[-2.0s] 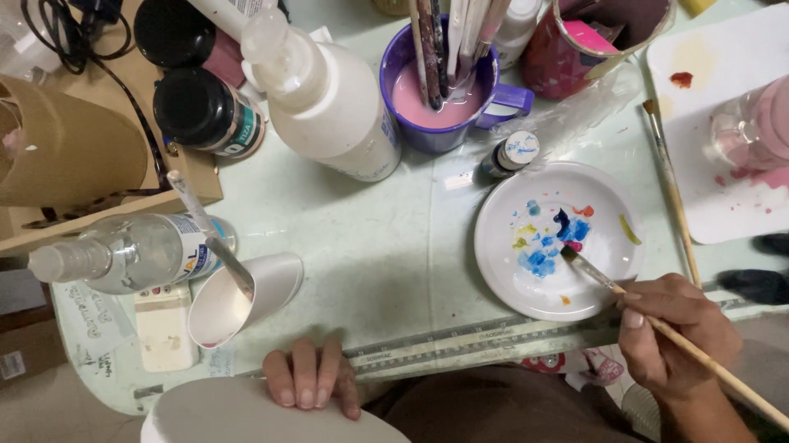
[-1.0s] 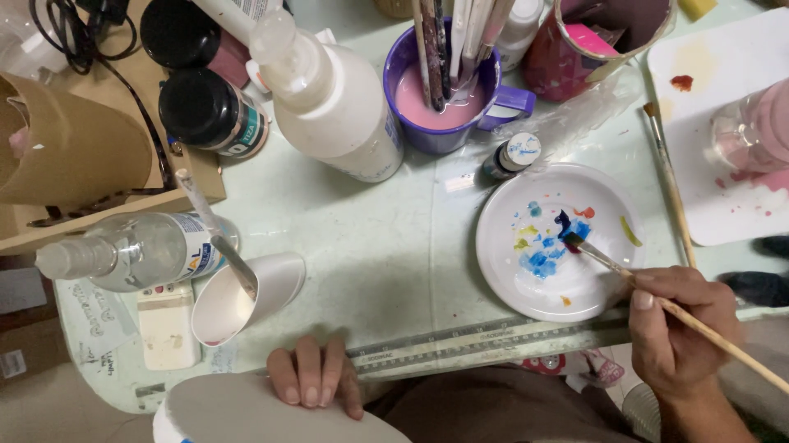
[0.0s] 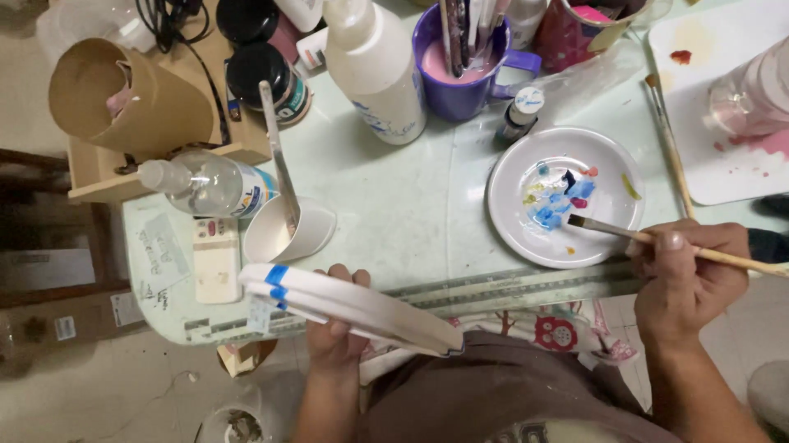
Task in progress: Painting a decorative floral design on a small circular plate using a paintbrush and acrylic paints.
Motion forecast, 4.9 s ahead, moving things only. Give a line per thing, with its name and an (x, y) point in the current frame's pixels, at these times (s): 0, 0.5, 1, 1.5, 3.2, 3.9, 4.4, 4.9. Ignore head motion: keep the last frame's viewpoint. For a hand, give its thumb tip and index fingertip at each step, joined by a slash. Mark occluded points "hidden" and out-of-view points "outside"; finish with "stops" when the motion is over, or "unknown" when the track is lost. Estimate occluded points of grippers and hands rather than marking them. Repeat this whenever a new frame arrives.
round white plate with lemon design: (351, 310) (350, 308) (333, 318) (339, 322) (364, 264) (373, 269) stops
flat paintbrush with wooden handle: (684, 247) (649, 255) (629, 253) (643, 249) (524, 412) outside (740, 230) (754, 249)
left hand: (341, 324)/(337, 297) (331, 313)/(331, 298) (315, 287)/(327, 293) (307, 285)/(329, 295) (357, 301)/(332, 240) (361, 302)/(339, 240) stops
right hand: (675, 231)/(683, 240) (621, 237)/(620, 247) (614, 232)/(597, 255) (639, 232)/(623, 250) outside/(536, 410) outside (697, 206)/(704, 211) (729, 223)/(736, 221)

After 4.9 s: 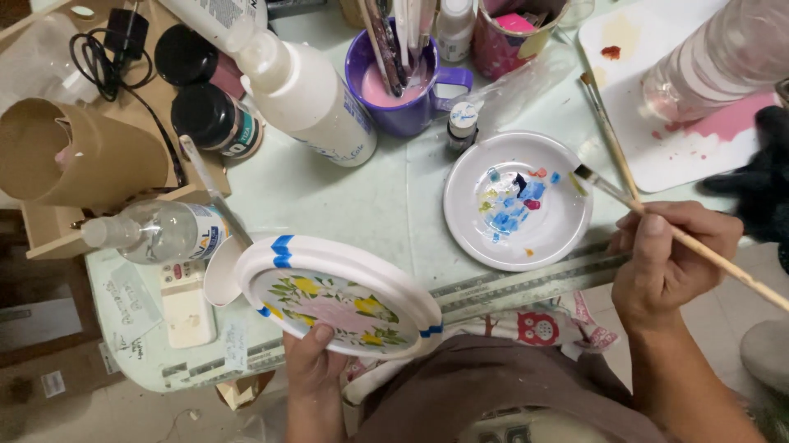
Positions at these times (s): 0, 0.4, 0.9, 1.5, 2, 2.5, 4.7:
round white plate with lemon design: (338, 298) (341, 281) (340, 285) (340, 297) (340, 296) (340, 299) (334, 292)
flat paintbrush with wooden handle: (685, 239) outside outside outside outside outside (781, 233)
large clear spray bottle with blue nozzle: (718, 59) (718, 59) (771, 174) outside outside (788, 285) (701, 54)

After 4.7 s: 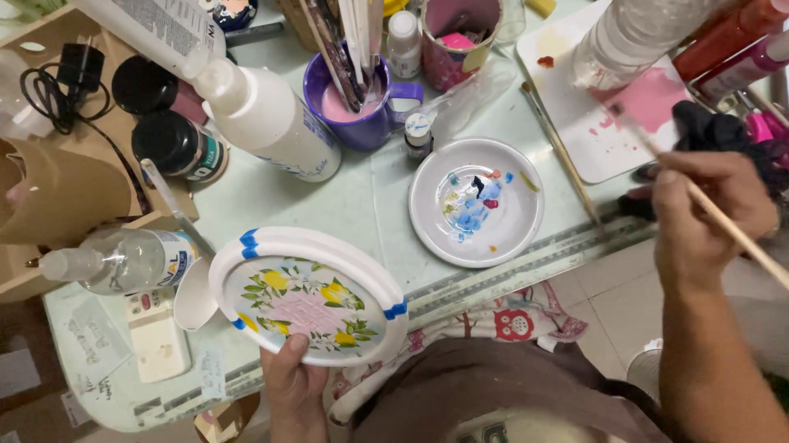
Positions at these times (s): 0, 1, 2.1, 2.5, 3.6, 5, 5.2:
round white plate with lemon design: (308, 297) (323, 283) (323, 283) (323, 283) (335, 269) (337, 438) (334, 427)
flat paintbrush with wooden handle: (705, 202) (634, 141) (586, 199) (586, 198) hidden outside outside
left hand: (302, 334)/(273, 274) (309, 328)/(278, 279) (307, 327)/(282, 277) (308, 324)/(278, 277) (318, 330)/(307, 289) outside/(324, 422) outside/(319, 413)
right hand: (684, 160)/(675, 151) (659, 140)/(643, 155) (569, 185)/(574, 197) (560, 185)/(562, 195) (604, 266)/(600, 259) outside outside

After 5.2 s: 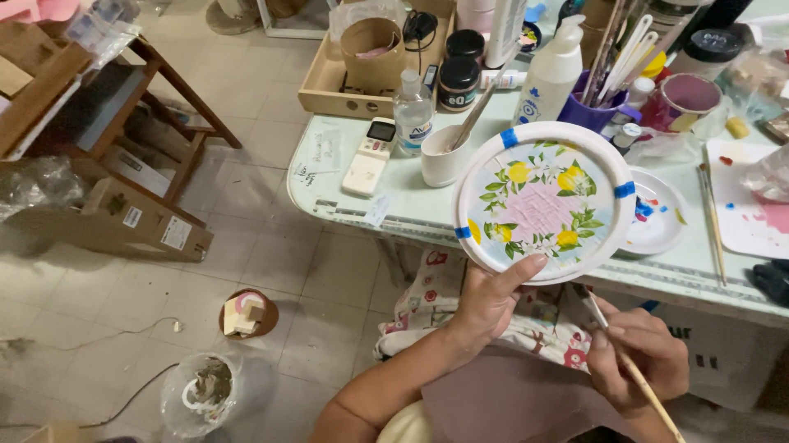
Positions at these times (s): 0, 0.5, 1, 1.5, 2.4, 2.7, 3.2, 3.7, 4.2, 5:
flat paintbrush with wooden handle: (631, 367) (626, 363) (620, 358) (623, 372) (619, 371) (619, 371) (614, 370) (615, 369) (616, 369) (619, 375)
right hand: (597, 334)/(613, 328) (596, 326)/(609, 319) (596, 328)/(615, 330) (593, 328)/(612, 330) (586, 327)/(603, 326) (583, 327)/(600, 326) (580, 325)/(599, 324) (582, 325)/(601, 328) (581, 322)/(596, 325) (584, 325)/(601, 332)

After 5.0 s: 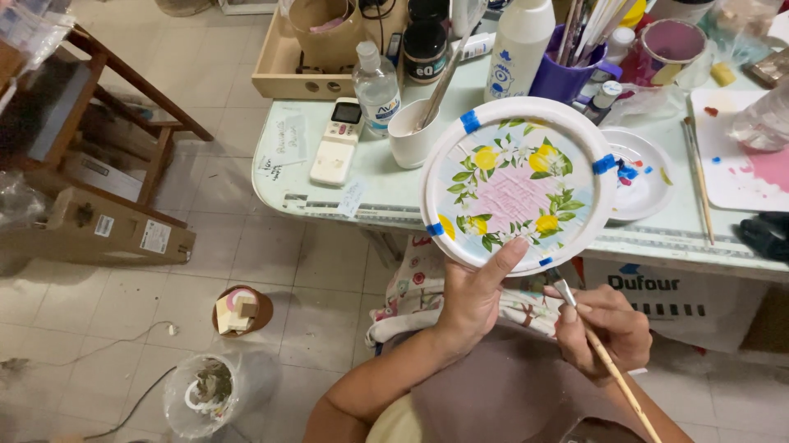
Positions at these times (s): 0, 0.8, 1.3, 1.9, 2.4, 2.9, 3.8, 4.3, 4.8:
round white plate with lemon design: (518, 187) (516, 189) (517, 188) (512, 192) (528, 207) (531, 209) (529, 206) (547, 206) (554, 217)
flat paintbrush with wooden handle: (604, 357) (601, 353) (599, 352) (605, 366) (595, 360) (592, 353) (598, 357) (704, 351) (626, 387)
left hand: (524, 246)/(486, 191) (523, 246)/(488, 191) (524, 245)/(485, 186) (510, 242)/(487, 194) (513, 245)/(510, 219) (516, 246)/(513, 224) (513, 244)/(509, 219) (538, 272)/(525, 222) (529, 272)/(501, 230)
right hand: (567, 307)/(584, 315) (563, 305)/(579, 310) (563, 305)/(581, 312) (565, 321)/(577, 318) (561, 322)/(573, 318) (560, 320)/(571, 316) (567, 323)/(580, 321) (658, 341)/(669, 331) (569, 353)/(575, 356)

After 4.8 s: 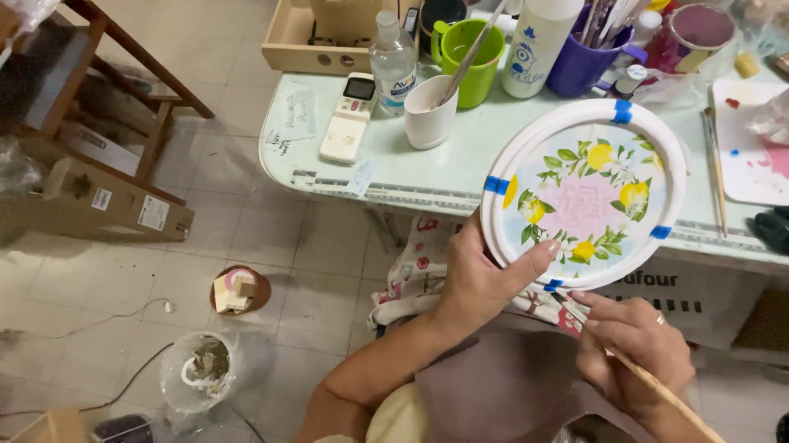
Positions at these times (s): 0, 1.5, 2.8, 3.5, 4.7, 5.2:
round white plate with lemon design: (582, 194) (590, 186) (582, 178) (563, 174) (598, 194) (604, 210)
flat paintbrush with wooden handle: (639, 369) (651, 363) (656, 351) (673, 313) (659, 352) (647, 360)
left hand: (553, 249)/(524, 207) (557, 253)/(535, 216) (552, 243)/(535, 215) (541, 243)/(524, 213) (564, 262)/(547, 238) (570, 265)/(552, 249)
right hand: (582, 335)/(587, 338) (593, 347)/(619, 335) (626, 329)/(637, 317) (643, 299)/(621, 296) (624, 320)/(631, 316) (603, 319)/(619, 315)

